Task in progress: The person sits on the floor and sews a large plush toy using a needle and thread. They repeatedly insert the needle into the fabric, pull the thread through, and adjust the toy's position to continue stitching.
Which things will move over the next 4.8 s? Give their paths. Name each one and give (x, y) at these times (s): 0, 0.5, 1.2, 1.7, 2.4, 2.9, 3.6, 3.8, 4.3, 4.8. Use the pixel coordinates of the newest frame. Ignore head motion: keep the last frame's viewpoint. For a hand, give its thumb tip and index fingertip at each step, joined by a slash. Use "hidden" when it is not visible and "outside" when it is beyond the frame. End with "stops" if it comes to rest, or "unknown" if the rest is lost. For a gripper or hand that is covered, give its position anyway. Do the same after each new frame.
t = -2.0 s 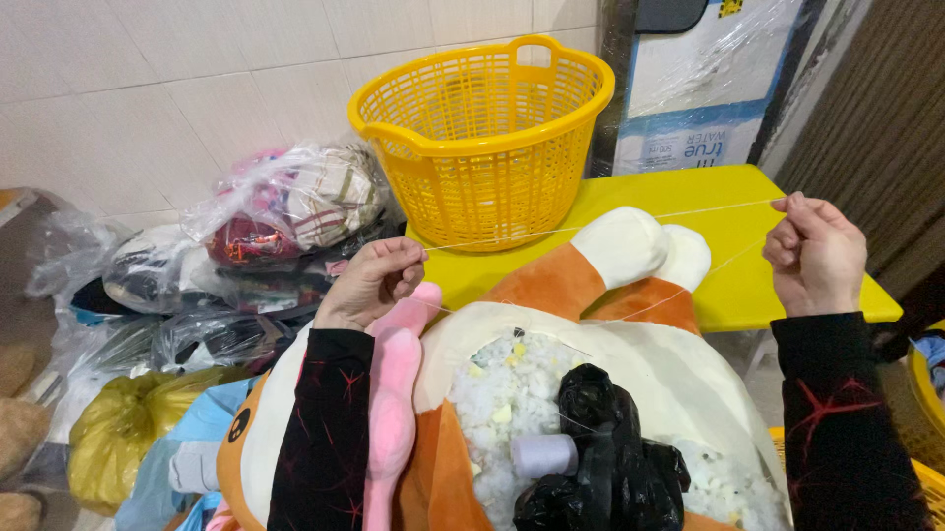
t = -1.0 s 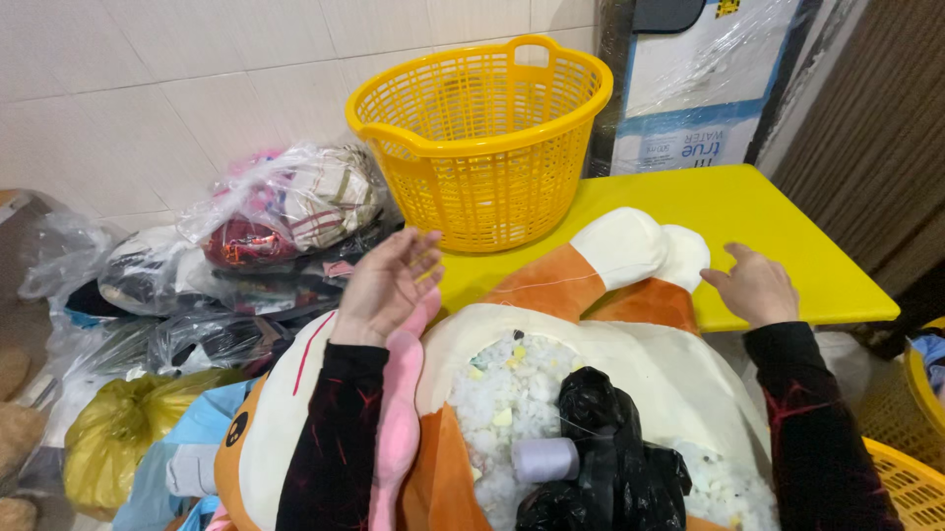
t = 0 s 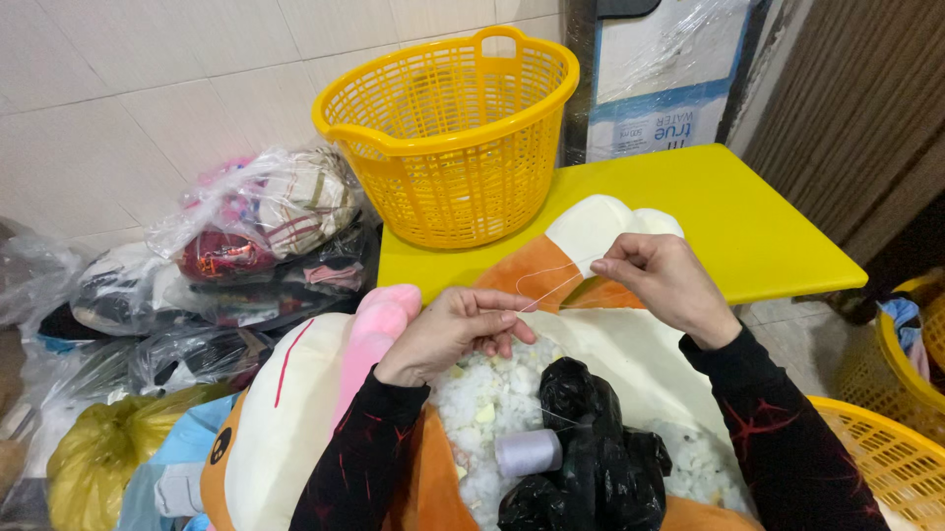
white sewing thread: (552, 291) (532, 295) (528, 291) (522, 287) (501, 301) (501, 319) (517, 327) (513, 327) (505, 323) (517, 327)
left hand: (511, 318)/(533, 309) (498, 328)/(513, 258) (517, 299)/(524, 286) (515, 293)/(516, 291) (438, 254)/(445, 259) (457, 296)/(457, 289) (507, 329)/(511, 324) (495, 321)/(496, 318) (467, 306)/(464, 305) (512, 345)/(516, 303)
right hand: (598, 266)/(608, 276) (559, 299)/(557, 279) (538, 296)/(529, 302) (536, 293)/(520, 306) (538, 307)/(533, 315) (531, 325)/(526, 333) (529, 326)/(526, 333) (532, 322)/(529, 330) (537, 321)/(531, 328) (526, 331)/(524, 336)

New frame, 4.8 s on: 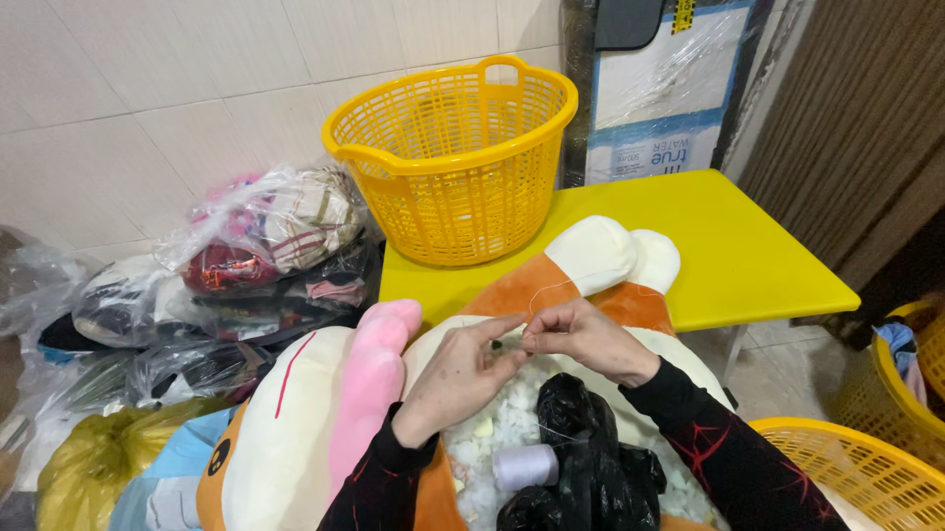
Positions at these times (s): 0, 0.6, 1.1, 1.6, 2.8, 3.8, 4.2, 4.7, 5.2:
left hand: (517, 358)/(521, 318) (501, 341)/(499, 340) (465, 321)/(467, 318) (501, 342)/(514, 305) (466, 326)/(465, 327) (516, 349)/(515, 346) (476, 329)/(474, 329) (461, 329)/(460, 316) (528, 360)/(528, 340)
right hand: (529, 345)/(528, 350) (535, 349)/(533, 352) (541, 341)/(542, 348) (533, 345)/(533, 351) (545, 340)/(546, 350) (542, 346)/(540, 355) (548, 341)/(547, 353) (541, 346)/(537, 351) (533, 356)/(529, 360)

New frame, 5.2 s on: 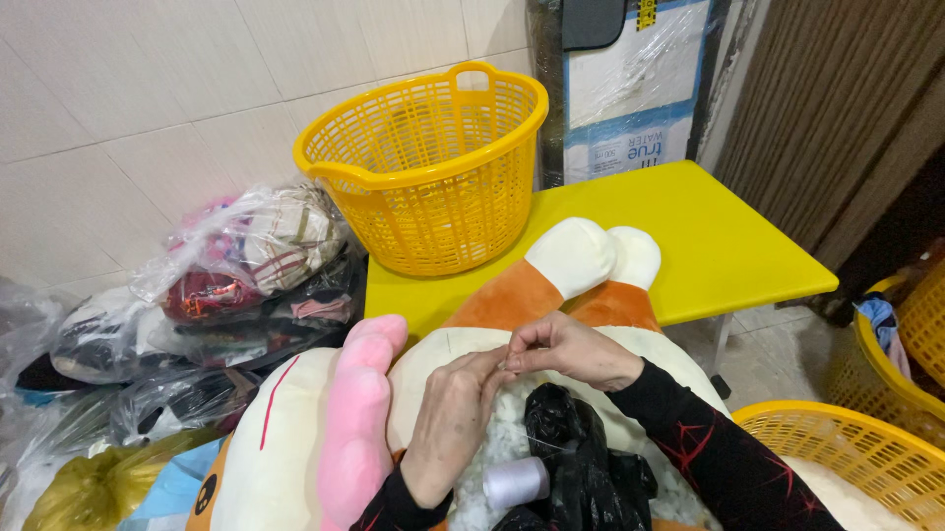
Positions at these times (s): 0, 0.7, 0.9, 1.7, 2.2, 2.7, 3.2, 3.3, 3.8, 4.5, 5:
white sewing thread: (503, 366) (493, 350) (493, 349) (508, 364) (499, 364) (495, 362) (506, 368) (504, 367) (486, 359) (479, 363) (504, 372)
left hand: (508, 373)/(506, 352) (430, 338)/(428, 338) (427, 345)/(420, 327) (490, 367)/(488, 363) (461, 358)/(459, 358) (449, 365)/(450, 364) (503, 372)/(503, 355) (494, 371)/(497, 365) (470, 355)/(471, 356) (445, 345)/(449, 348) (485, 365)/(484, 322)
right hand: (515, 366)/(512, 370) (536, 350)/(533, 357) (535, 349)/(532, 357) (526, 366)/(526, 372) (529, 366)/(530, 374) (529, 360)/(527, 367) (516, 365)/(513, 370) (516, 367)/(513, 372) (514, 341)/(496, 365) (530, 362)/(496, 318) (520, 373)/(497, 301)

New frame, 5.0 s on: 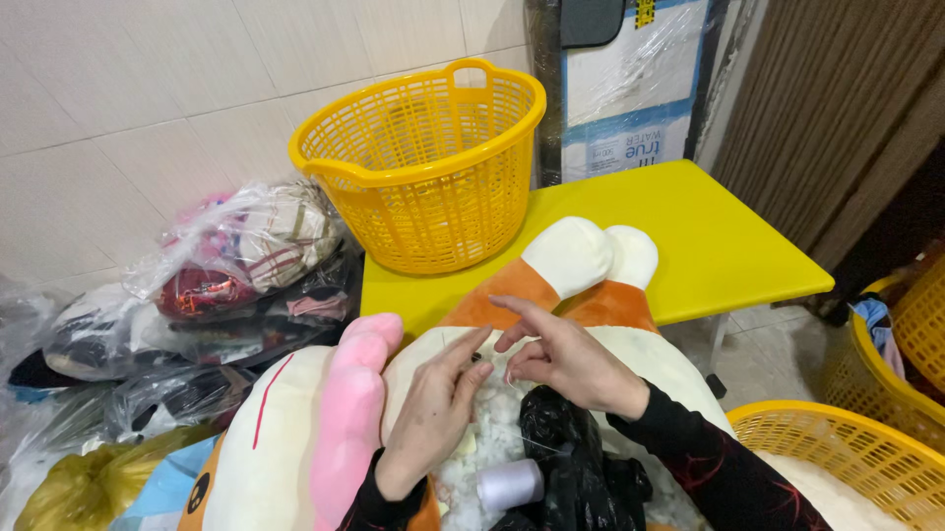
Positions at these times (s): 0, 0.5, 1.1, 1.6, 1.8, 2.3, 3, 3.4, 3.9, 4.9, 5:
left hand: (482, 363)/(481, 320) (497, 379)/(495, 361) (489, 369)/(488, 364) (488, 371)/(488, 370) (483, 369)/(491, 364) (481, 372)/(484, 369) (487, 401)/(482, 336) (491, 388)/(492, 367) (483, 381)/(485, 374) (467, 370)/(473, 372) (466, 369)/(472, 368)
right hand: (517, 372)/(495, 299) (522, 369)/(504, 323) (514, 351)/(509, 352) (524, 338)/(519, 339) (520, 345)/(512, 344) (516, 351)/(495, 320) (518, 358)/(504, 303) (512, 372)/(498, 307) (513, 372)/(520, 360) (505, 368)/(510, 366) (509, 360)/(502, 347)

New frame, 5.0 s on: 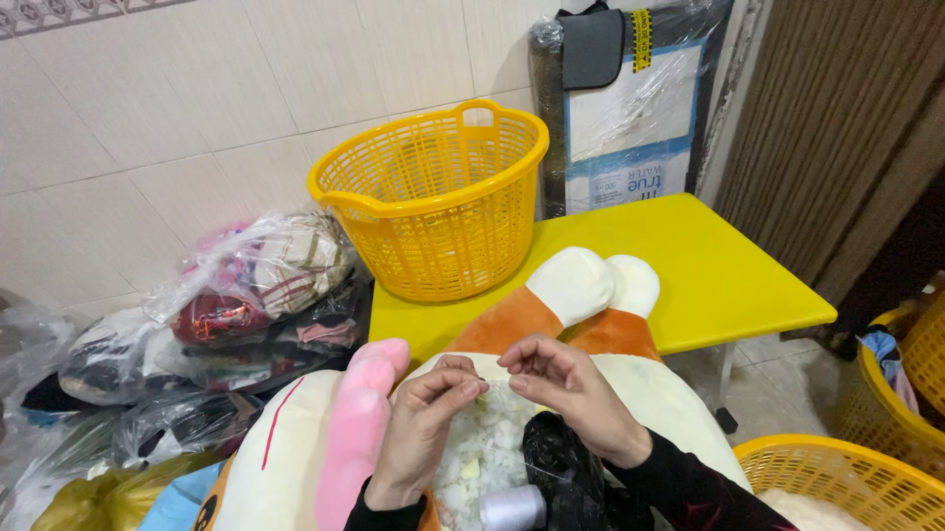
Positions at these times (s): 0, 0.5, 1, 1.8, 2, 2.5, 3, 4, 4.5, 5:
white sewing thread: (495, 383) (494, 384) (488, 390) (483, 383) (488, 393) (493, 388) (508, 371) (526, 355) stops
left hand: (473, 392)/(479, 391) (474, 391)/(480, 391) (469, 376)/(481, 380) (468, 377)/(479, 378) (469, 384)/(479, 386) (451, 382)/(472, 392) (459, 383)/(489, 382) (476, 380)/(490, 387) stops
right hand: (514, 384)/(507, 370) (508, 399)/(511, 386) (509, 422)/(504, 410) (535, 368)/(517, 350) (508, 415)/(490, 412) (518, 384)/(513, 394) (539, 360)/(529, 371) (564, 332)/(561, 349) (577, 326)/(570, 341) (586, 322)/(579, 336)

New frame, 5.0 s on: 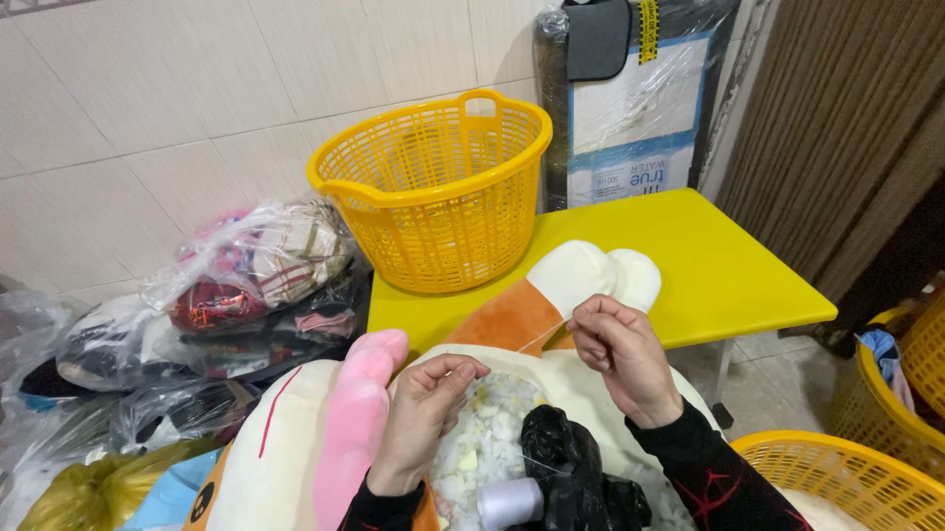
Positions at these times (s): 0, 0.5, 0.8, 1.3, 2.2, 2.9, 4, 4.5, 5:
white sewing thread: (532, 344) (542, 340) (553, 338) (538, 358) (507, 358) (522, 377) (494, 368) (489, 368) (499, 366)
left hand: (469, 370)/(482, 379) (464, 365)/(491, 348) (468, 366)/(499, 369) (487, 387)/(492, 400) (438, 347)/(442, 365) (497, 371)/(497, 340) (428, 344)/(427, 347) (411, 347)/(407, 347) (406, 352)/(385, 328)
right hand: (586, 314)/(579, 328) (601, 305)/(592, 315) (617, 298)/(609, 309) (577, 327)/(576, 302) (563, 363)/(572, 370) (533, 384)/(535, 386) (554, 365)/(557, 371) (557, 365)/(558, 370) (547, 362)/(553, 367)

